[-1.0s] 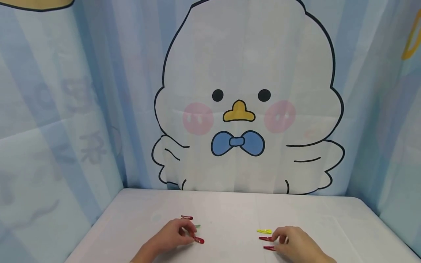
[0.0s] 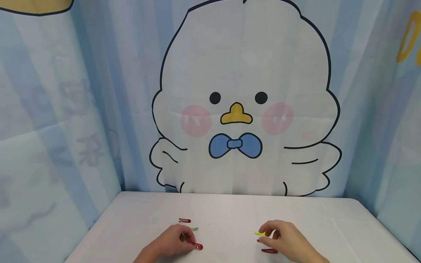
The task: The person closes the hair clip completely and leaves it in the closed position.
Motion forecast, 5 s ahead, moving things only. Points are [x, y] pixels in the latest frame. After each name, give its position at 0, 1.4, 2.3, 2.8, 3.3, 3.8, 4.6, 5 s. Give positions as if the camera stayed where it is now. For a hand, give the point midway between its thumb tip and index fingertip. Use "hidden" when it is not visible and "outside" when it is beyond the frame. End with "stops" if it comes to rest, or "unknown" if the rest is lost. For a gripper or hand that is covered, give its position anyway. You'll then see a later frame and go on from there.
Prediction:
red snap hair clip: [197, 245] [208, 230] [225, 223] [227, 224] stops
left hand: [196, 243] [207, 227] [222, 219] [224, 219] stops
right hand: [260, 236] [248, 229] [233, 219] [231, 221] stops

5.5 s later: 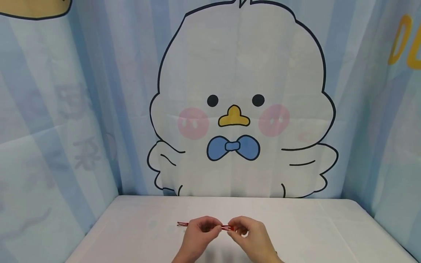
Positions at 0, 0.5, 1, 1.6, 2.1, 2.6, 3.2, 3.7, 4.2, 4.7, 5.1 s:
red snap hair clip: [227, 228] [229, 227] [230, 226] [242, 230] [252, 236] [264, 246] [268, 258] [272, 262] stops
left hand: [223, 223] [224, 223] [218, 220] [195, 216] [190, 221] [189, 227] [186, 230] [188, 232] [187, 234] [189, 231] [192, 224]
right hand: [229, 227] [231, 226] [234, 226] [246, 230] [257, 236] [266, 243] [270, 254] [274, 260] [273, 250] [268, 246] [260, 238]

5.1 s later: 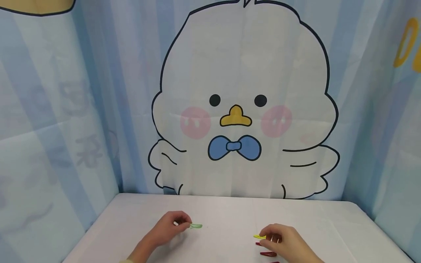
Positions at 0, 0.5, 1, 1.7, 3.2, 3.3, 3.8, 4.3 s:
light green snap hair clip: [195, 226] [206, 228] [218, 229] [224, 228] [225, 226] [225, 226] [227, 226] [228, 225]
left hand: [192, 223] [203, 224] [213, 225] [221, 223] [222, 223] [222, 222] [222, 222] [220, 219]
right hand: [260, 238] [249, 229] [238, 224] [231, 225] stops

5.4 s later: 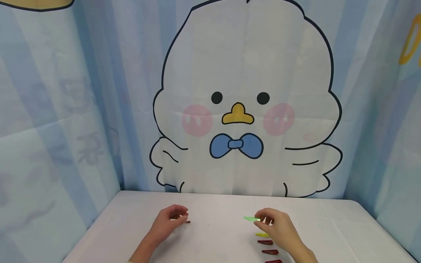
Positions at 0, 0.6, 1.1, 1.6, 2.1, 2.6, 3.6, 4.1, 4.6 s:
light green snap hair clip: [252, 219] [261, 221] [262, 228] stops
red snap hair clip: [187, 221] [187, 221] [187, 221] [185, 222] [185, 220] [194, 216] [218, 223] [224, 226] [228, 228]
left hand: [189, 212] [183, 215] [183, 220] [183, 221] [183, 221] [193, 215] [216, 222] [221, 223] [224, 224]
right hand: [255, 220] [265, 221] [265, 226] [264, 227] [265, 221] [264, 212] [240, 220] [232, 223] [232, 226]

